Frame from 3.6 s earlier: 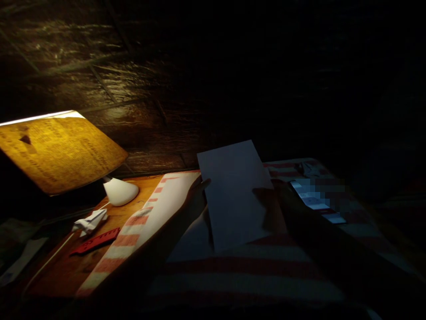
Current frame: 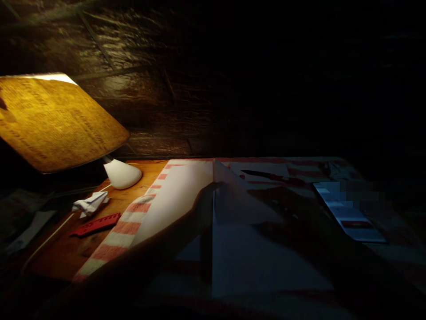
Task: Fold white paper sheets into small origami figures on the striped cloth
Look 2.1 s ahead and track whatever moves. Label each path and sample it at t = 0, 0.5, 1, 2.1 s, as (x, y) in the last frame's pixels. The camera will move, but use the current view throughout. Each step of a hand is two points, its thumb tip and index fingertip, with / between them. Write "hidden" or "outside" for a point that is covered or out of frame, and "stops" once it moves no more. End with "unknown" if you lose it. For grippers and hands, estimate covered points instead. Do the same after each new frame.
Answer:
white paper sheet: (253, 238) (283, 252) (291, 261) (276, 287)
right hand: (265, 226)/(254, 194) (238, 190)/(238, 190) unknown

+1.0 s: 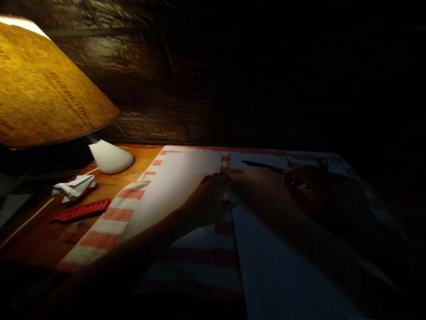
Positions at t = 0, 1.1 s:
white paper sheet: (290, 249) (275, 273)

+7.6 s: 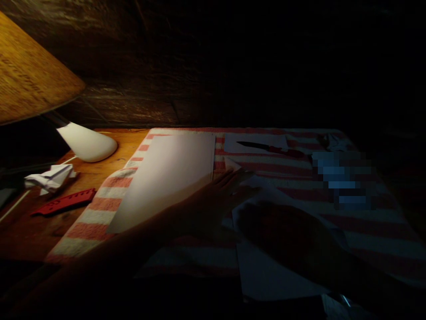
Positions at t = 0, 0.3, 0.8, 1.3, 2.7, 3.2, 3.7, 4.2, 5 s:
white paper sheet: (273, 249) (270, 235) (286, 239) (286, 239) (285, 237) (279, 233) (277, 232) (277, 232) (273, 224)
left hand: (238, 239)/(260, 192) (238, 236)/(263, 201) (239, 234)/(263, 206) (241, 235)/(264, 208) (233, 228)/(261, 209) (231, 242)/(253, 235) (225, 254)/(250, 239) (242, 251)/(258, 237) (237, 245)/(248, 236)

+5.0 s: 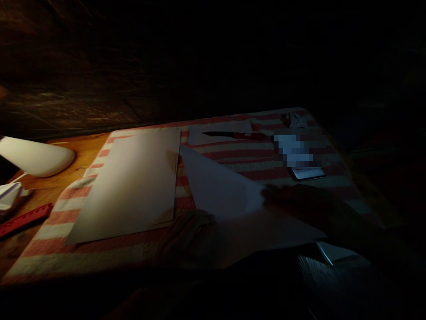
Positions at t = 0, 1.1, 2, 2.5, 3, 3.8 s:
white paper sheet: (238, 209) (234, 198) (232, 196) (237, 206) stops
left hand: (203, 234)/(214, 224) (206, 240)/(212, 219) (205, 223)/(209, 220) (212, 231)/(222, 227) (213, 234)/(228, 216) (210, 233)/(217, 224)

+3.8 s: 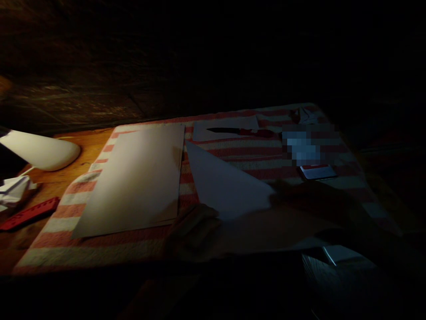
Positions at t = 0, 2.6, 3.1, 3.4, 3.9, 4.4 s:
white paper sheet: (243, 207) (246, 210) (245, 209) (243, 208) (235, 194) (233, 187)
left hand: (214, 232)/(222, 223) (198, 232)/(209, 231) (202, 233)/(208, 229) (205, 234)/(208, 228) (205, 224)/(208, 222) (207, 219)/(198, 226)

